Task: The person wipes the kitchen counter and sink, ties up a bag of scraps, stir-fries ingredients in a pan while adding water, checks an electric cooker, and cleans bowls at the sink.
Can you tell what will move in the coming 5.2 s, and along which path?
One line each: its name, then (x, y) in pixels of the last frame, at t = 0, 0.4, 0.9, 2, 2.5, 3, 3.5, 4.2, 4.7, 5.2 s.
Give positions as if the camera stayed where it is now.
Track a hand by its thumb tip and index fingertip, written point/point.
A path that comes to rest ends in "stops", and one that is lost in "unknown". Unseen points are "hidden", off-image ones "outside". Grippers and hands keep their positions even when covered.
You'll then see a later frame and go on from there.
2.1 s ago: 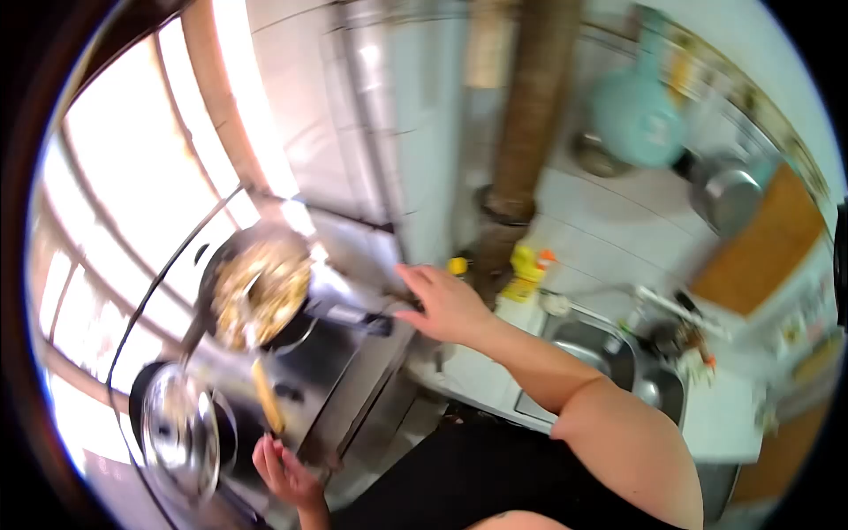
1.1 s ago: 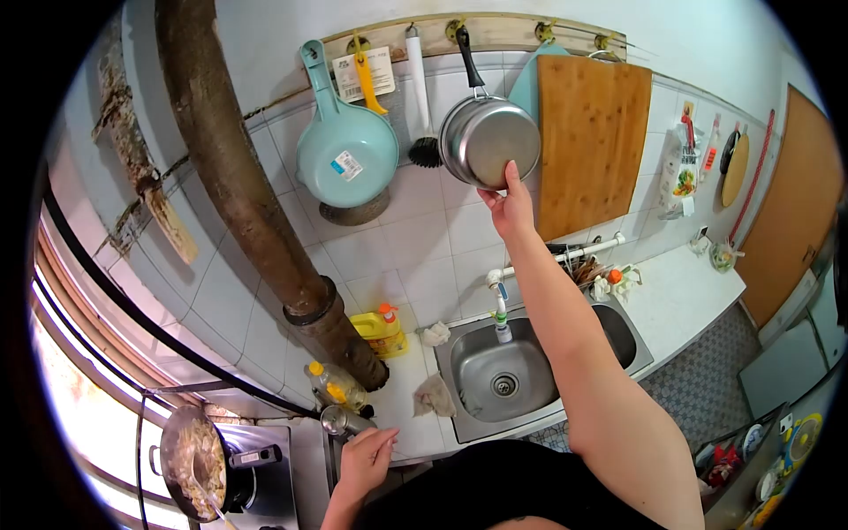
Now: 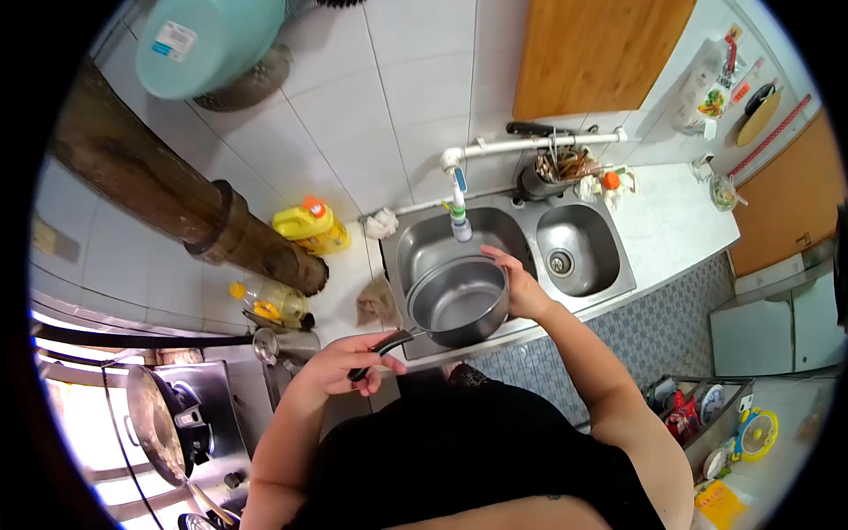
small steel saucepan with black handle: (458, 301) (437, 269) (454, 252) (456, 260) (448, 257) (448, 261) (385, 289) (146, 460) (144, 499) (138, 485)
left hand: (375, 354)/(398, 335) (422, 307)/(423, 315) (436, 294)/(439, 301) (443, 302)/(446, 305) (443, 300)/(446, 304) (443, 306)/(447, 307) (383, 353)/(392, 345) outside/(198, 529) outside (155, 509)/(159, 511)
right hand: (490, 300)/(492, 260) (454, 185)/(459, 165) (466, 184)/(452, 169) (476, 179)/(448, 171) (475, 180)/(448, 171) (455, 176)/(452, 172) (440, 173)/(447, 153) (257, 357)/(244, 348) (203, 438)/(182, 425) (212, 435)/(191, 422)

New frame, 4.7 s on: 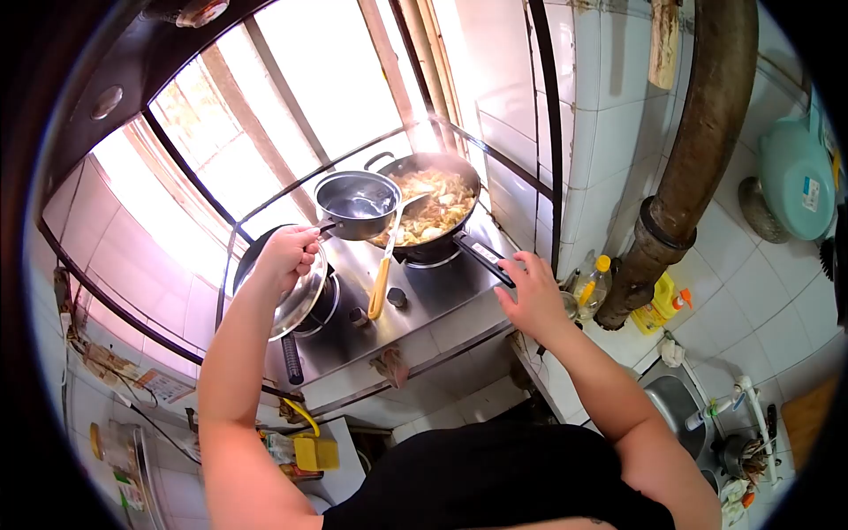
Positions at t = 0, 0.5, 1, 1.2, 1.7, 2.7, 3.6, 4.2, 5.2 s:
small steel saucepan with black handle: (358, 204) (357, 190) (367, 174) (374, 170) (383, 159) (721, 362) hidden hidden hidden
left hand: (316, 229)/(317, 235) (331, 211)/(332, 217) (344, 202)/(343, 209) (352, 202)/(348, 199) (351, 206)/(353, 190) (662, 333)/(692, 331) (766, 354)/(802, 320) (741, 356)/(773, 322) (699, 371)/(735, 341)
right hand: (500, 290)/(504, 263) (503, 297)/(507, 271) (509, 302)/(512, 272) (510, 304)/(515, 272) (509, 306)/(516, 271) (757, 367)/(732, 363) unknown

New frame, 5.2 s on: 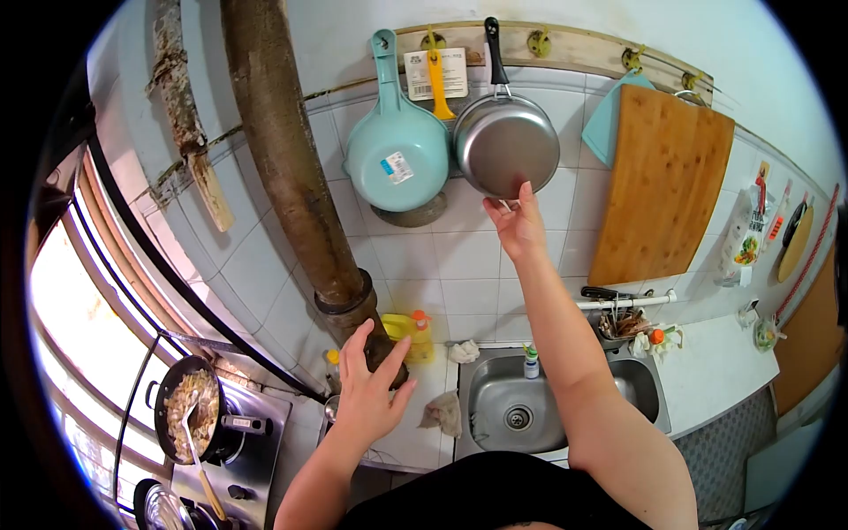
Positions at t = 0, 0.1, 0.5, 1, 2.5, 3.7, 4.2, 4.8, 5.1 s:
small steel saucepan with black handle: (506, 147) (505, 145) (505, 143) (501, 147) (548, 164) hidden (519, 181) (519, 181) hidden
metal spatula with yellow wooden handle: (196, 457) (196, 457) (196, 457) (196, 457) (196, 457) (196, 457) (196, 457) (145, 472) (146, 469)
left hand: (408, 383)/(406, 342) (403, 389)/(400, 348) (374, 404)/(367, 366) (379, 407)/(372, 369) (433, 384)/(436, 344) (400, 405)/(397, 365) (230, 488)/(214, 472) (143, 505)/(135, 486) (136, 499)/(135, 487)
right hand: (526, 183)/(516, 177) (525, 182)/(513, 177) (525, 176)/(517, 173) (521, 170)/(523, 163) (565, 183)/(550, 183) (533, 231)/(525, 228) (346, 394)/(342, 377) (253, 434)/(248, 412) (257, 433)/(247, 411)

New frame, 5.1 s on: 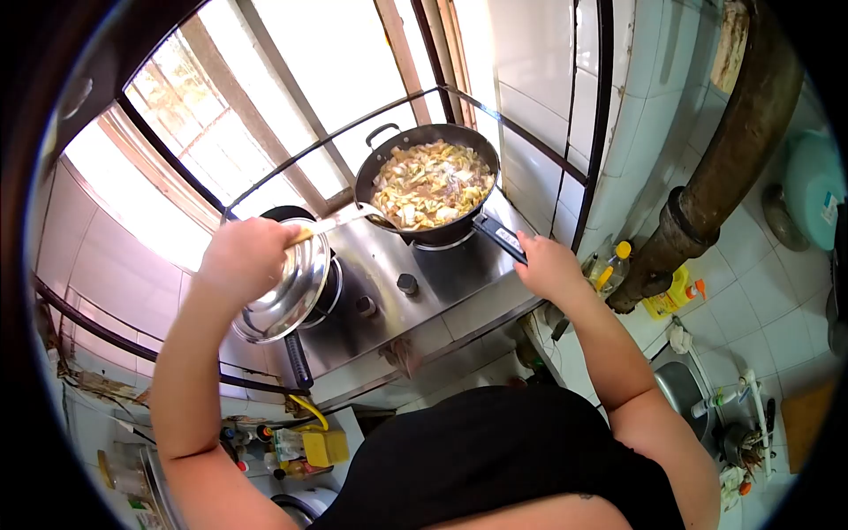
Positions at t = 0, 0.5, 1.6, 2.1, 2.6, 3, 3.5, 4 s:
metal spatula with yellow wooden handle: (338, 221) (384, 218) (354, 164) (403, 164) (360, 205) (371, 190) (376, 169) (354, 162)
left hand: (282, 253)/(295, 235) (367, 264)/(364, 240) (324, 196)/(322, 199) (348, 188)/(370, 173) (293, 255)/(313, 228) (316, 234)/(330, 209) (325, 196)/(341, 182) (310, 192)/(323, 179)
right hand: (517, 266)/(523, 236) (522, 269)/(522, 235) (519, 269)/(523, 235) (517, 266)/(521, 234) (508, 274)/(516, 239) (506, 283)/(512, 240) stops

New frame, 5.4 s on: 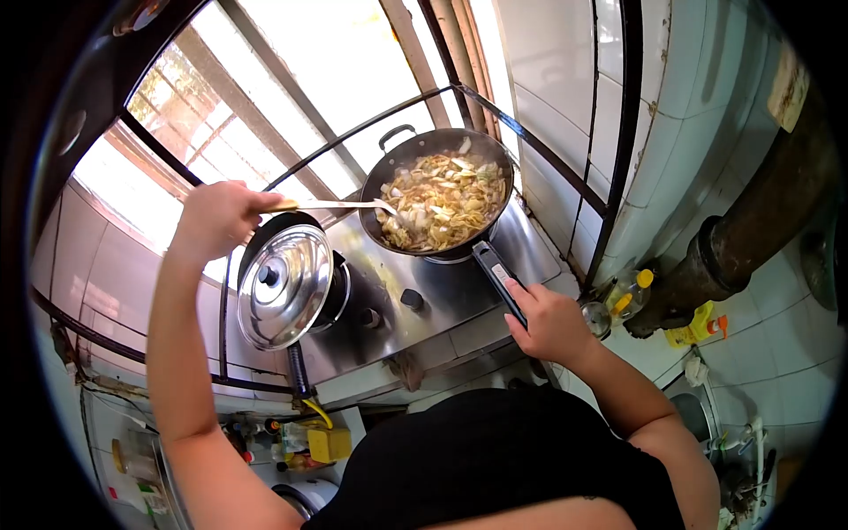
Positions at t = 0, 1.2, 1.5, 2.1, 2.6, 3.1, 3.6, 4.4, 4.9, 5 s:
metal spatula with yellow wooden handle: (335, 205) (440, 150) (422, 178) (394, 217) (350, 207) (397, 246) (382, 277) stops
left hand: (262, 214)/(275, 198) (419, 144)/(415, 141) (380, 181)/(390, 167) (342, 240)/(348, 229) (276, 208)/(289, 189) (379, 309)/(366, 281) (347, 373)/(325, 350) (318, 516)/(314, 509) stops
right hand: (512, 320)/(512, 282) (511, 321)/(512, 282) (510, 321)/(511, 282) (510, 320)/(511, 283) (508, 320)/(509, 282) (501, 326)/(510, 282) (419, 369)/(401, 336) (282, 474)/(265, 464) (291, 476)/(282, 471) (292, 480)/(282, 476)

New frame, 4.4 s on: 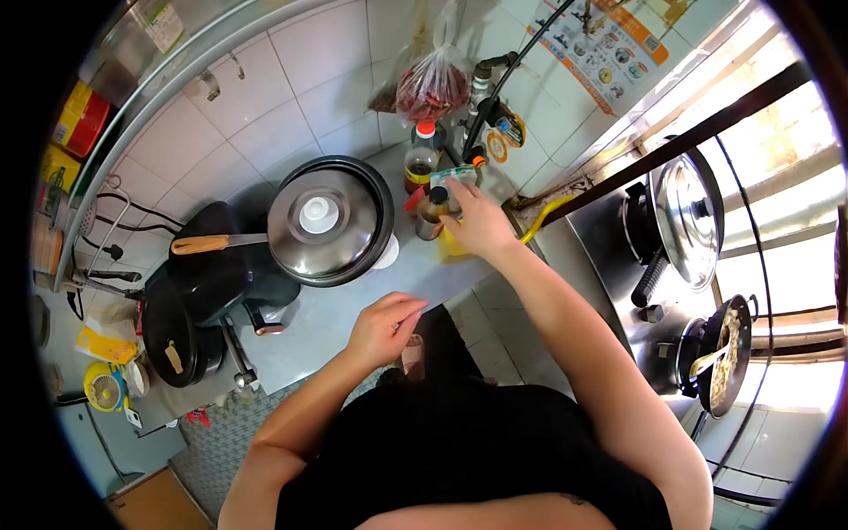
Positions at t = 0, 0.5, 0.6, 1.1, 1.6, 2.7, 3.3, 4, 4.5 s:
bottle with black cap and red label: (431, 215) (420, 226) (417, 227) (427, 236) (373, 133) (385, 152) stops
steel lid with white knob: (322, 223) (322, 223) (322, 223) (322, 223) (322, 223) (322, 223) (319, 223) (382, 233) (427, 282)
metal ladle with wooden handle: (231, 241) (231, 241) (231, 241) (231, 241) (231, 241) (231, 241) (237, 236) (278, 301) (310, 333)
left hand: (416, 315)/(425, 303) (402, 318)/(410, 310) (407, 315)/(414, 305) (427, 249)/(421, 199) (356, 98)/(332, 77) (387, 127)/(368, 114) (211, 232)/(215, 212) (247, 345)/(256, 311) (290, 370)/(285, 346)
right hand: (446, 216)/(451, 180) (429, 218)/(428, 197) (425, 220)/(422, 200) (427, 241)/(436, 191) (488, 269)/(505, 231) (469, 270)/(474, 238) (326, 229)/(312, 210) (381, 237)/(382, 213) (434, 301)/(431, 274)

